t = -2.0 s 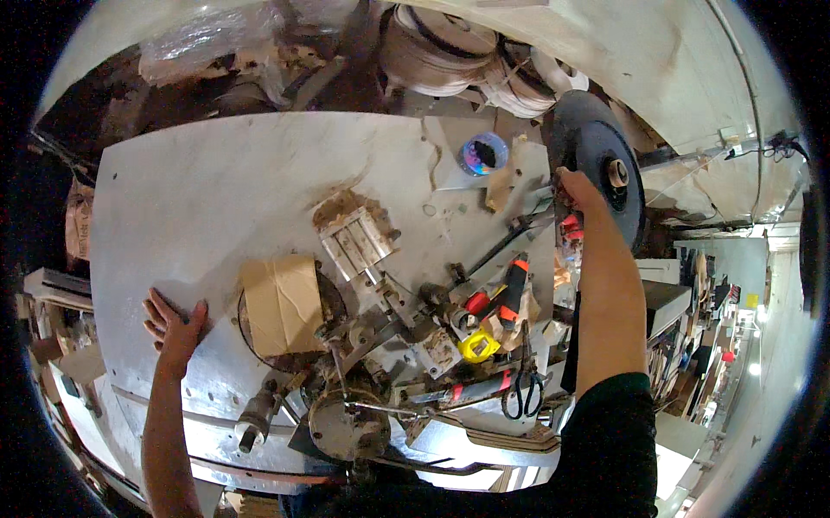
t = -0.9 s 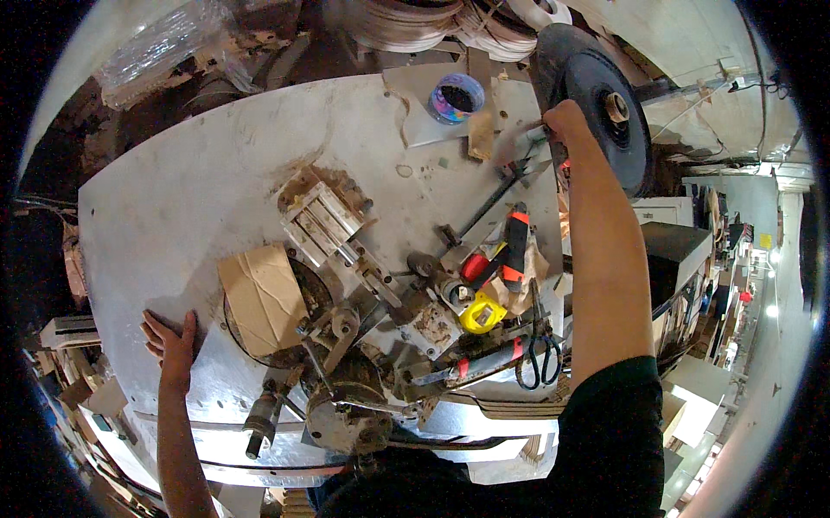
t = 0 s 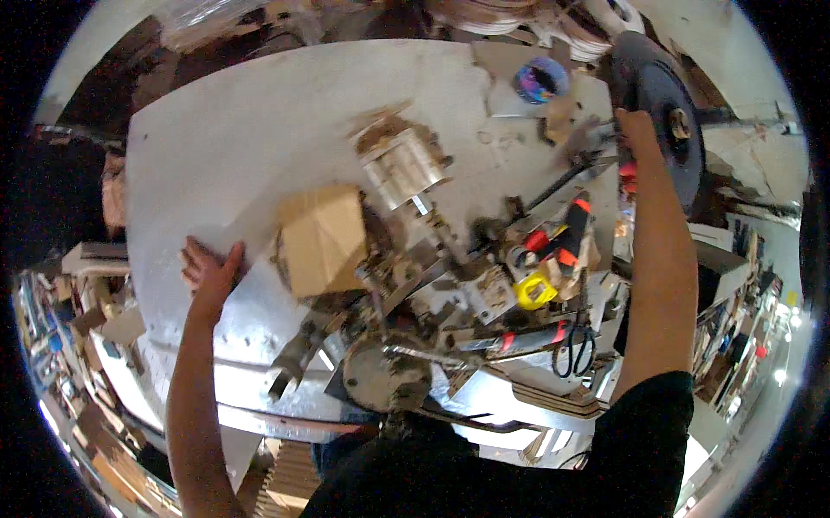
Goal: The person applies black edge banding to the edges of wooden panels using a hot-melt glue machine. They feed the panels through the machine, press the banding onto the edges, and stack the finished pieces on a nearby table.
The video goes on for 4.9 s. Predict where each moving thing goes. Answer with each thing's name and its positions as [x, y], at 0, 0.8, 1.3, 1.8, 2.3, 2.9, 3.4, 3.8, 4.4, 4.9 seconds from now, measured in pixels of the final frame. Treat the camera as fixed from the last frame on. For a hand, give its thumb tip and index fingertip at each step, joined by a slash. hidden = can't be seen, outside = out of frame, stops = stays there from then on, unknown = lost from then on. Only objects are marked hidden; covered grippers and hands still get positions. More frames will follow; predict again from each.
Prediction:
black contoured narrow panel: hidden [393, 403] [422, 413] [421, 410] [415, 428] [423, 438] [427, 447] [429, 459] [442, 474] [436, 485]
short black edge banding strip: hidden hidden hidden hidden hidden hidden hidden [327, 325] [322, 317] [307, 331]
left hand: [241, 259]/[193, 239] [250, 226]/[193, 223] [255, 225]/[195, 217] [226, 265]/[205, 245] [350, 377]/[329, 357] [350, 371]/[328, 350] [347, 369]/[324, 351] [322, 339]/[314, 328] [317, 331]/[309, 319] [292, 349]/[286, 341]
right hand: [620, 127]/[621, 114] [448, 429]/[447, 416] [412, 416]/[429, 396] [418, 401]/[432, 385] [411, 400]/[431, 388] [393, 399]/[405, 387] [389, 399]/[405, 385] [385, 400]/[400, 385] stops

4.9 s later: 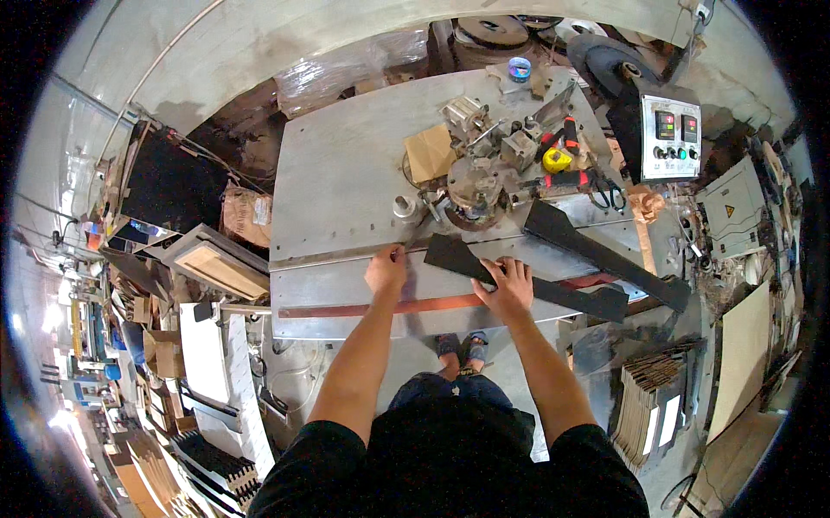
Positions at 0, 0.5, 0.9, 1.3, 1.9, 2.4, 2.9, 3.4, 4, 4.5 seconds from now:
black contoured narrow panel: [525, 282] [519, 287] [503, 309] [503, 309] [503, 309] [503, 309] hidden hidden hidden hidden
short black edge banding strip: [415, 234] [392, 278] [393, 291] [392, 293] [311, 355] [275, 381] [289, 336] [225, 359] [199, 376] [201, 380]
left hand: [402, 248]/[397, 249] [378, 305]/[381, 311] [373, 331]/[382, 336] [362, 352]/[372, 353] [294, 389]/[307, 389] [274, 409]/[278, 400] [261, 387]/[266, 375] [220, 383]/[231, 373] [202, 394]/[207, 376] [205, 387]/[212, 370]
right hand: [477, 281]/[484, 258] [486, 276]/[490, 261] [462, 286]/[453, 275] [424, 263]/[392, 236] [338, 344]/[283, 300] [296, 371]/[256, 356] [347, 271]/[323, 273] [244, 341]/[224, 344] [207, 369]/[194, 372] [198, 381]/[184, 380]

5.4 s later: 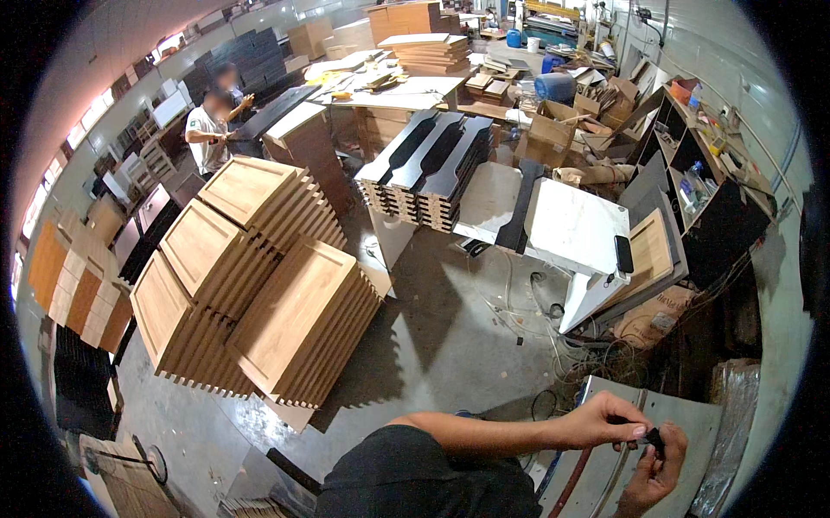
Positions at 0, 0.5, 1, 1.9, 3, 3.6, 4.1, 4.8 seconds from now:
short black edge banding strip: [654, 438] [647, 432] [643, 422] [609, 396] [417, 332] [287, 262] [278, 211] [287, 194]
left hand: [640, 431]/[645, 433] [638, 418]/[645, 423] [636, 407]/[641, 414] [592, 376]/[608, 379] [391, 334]/[406, 317] [268, 260]/[276, 266] [272, 214]/[269, 215] [278, 186]/[279, 193]
right hand: [654, 448]/[667, 429] [645, 438]/[658, 419] [643, 426]/[651, 410] [606, 404]/[611, 388] [414, 344]/[425, 309] [293, 259]/[291, 249] [284, 218]/[280, 204] [295, 195]/[294, 203]

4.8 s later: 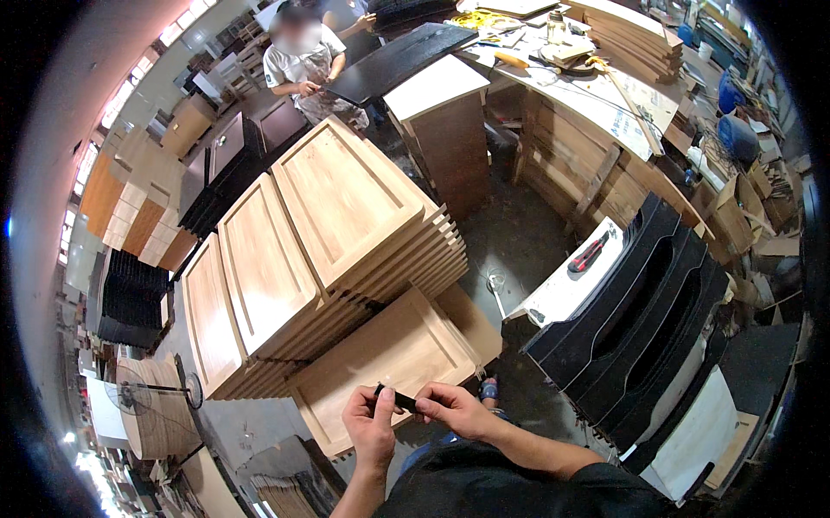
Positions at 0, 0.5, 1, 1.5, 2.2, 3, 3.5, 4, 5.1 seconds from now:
short black edge banding strip: [402, 400] [404, 388] [375, 394] [356, 410] [343, 437] hidden hidden hidden hidden
large black rectangular panel: [412, 10] [412, 10] [412, 10] [412, 10] [412, 10] [412, 10] [423, 83] [444, 82] [362, 168]
left hand: [386, 389]/[387, 400] [384, 375]/[395, 384] [379, 397]/[390, 384] [334, 399]/[359, 403] [296, 401]/[314, 397] [348, 367]/[361, 378] [394, 230]/[391, 228] [426, 148]/[423, 155] [386, 217]/[398, 209]
right hand: [418, 404]/[413, 409] [417, 395]/[419, 399] [399, 401]/[403, 406] [371, 428]/[383, 428] [357, 453]/[372, 453] [491, 233]/[491, 227] [517, 133]/[532, 143] [556, 137]/[553, 144] [610, 149]/[609, 164]

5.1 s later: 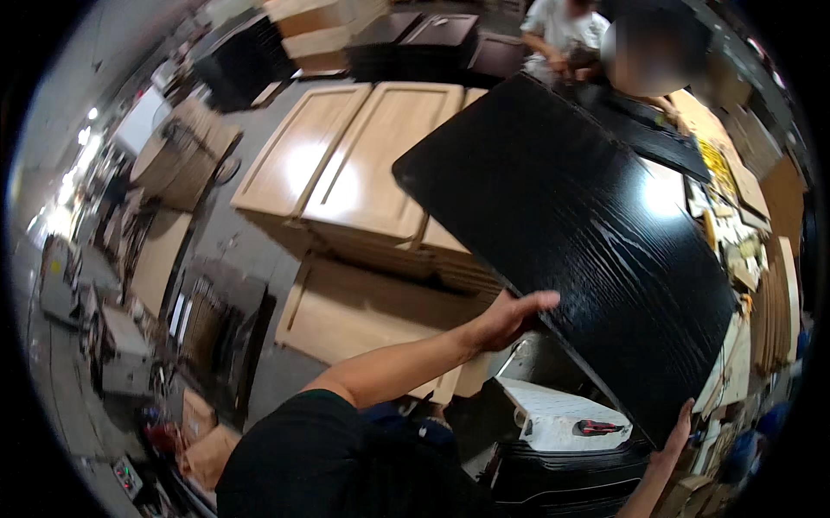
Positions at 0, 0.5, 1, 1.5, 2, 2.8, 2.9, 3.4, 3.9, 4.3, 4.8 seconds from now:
large black rectangular panel: [584, 240] [270, 322] [263, 343] [253, 358] [260, 362] [284, 368] [275, 367] [274, 367] [267, 362] stops
left hand: [555, 296]/[559, 281] [292, 403]/[308, 408] [281, 377]/[303, 375] [297, 385]/[323, 390] [306, 391]/[324, 388] [280, 358]/[297, 361] [265, 339]/[279, 345] [266, 340]/[276, 339] [272, 351]/[278, 337] [270, 344]/[277, 343] [267, 353]/[274, 346]
right hand: [693, 398]/[680, 396] [587, 429]/[581, 441] [499, 446]/[493, 450] [422, 476]/[428, 465] [420, 485]/[426, 479] [477, 492]/[493, 509] [477, 492]/[500, 509] [471, 495]/[496, 515] [453, 493]/[462, 512] [456, 491]/[460, 516] [461, 495]/[470, 514]

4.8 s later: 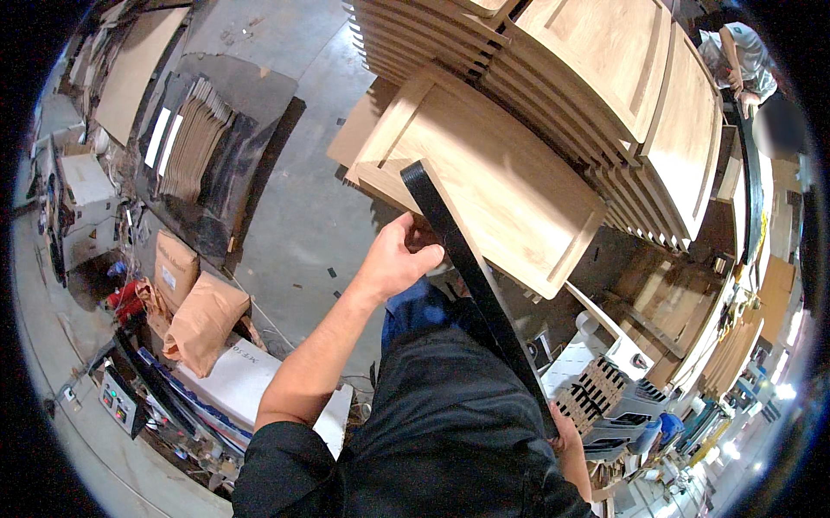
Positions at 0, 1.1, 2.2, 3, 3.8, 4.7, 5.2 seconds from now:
left hand: [443, 246]/[439, 226] [485, 289]/[439, 223] [486, 301]/[460, 247] [452, 281]/[447, 256] [446, 254]/[445, 245] [449, 239]/[436, 223] [456, 256]/[439, 219]

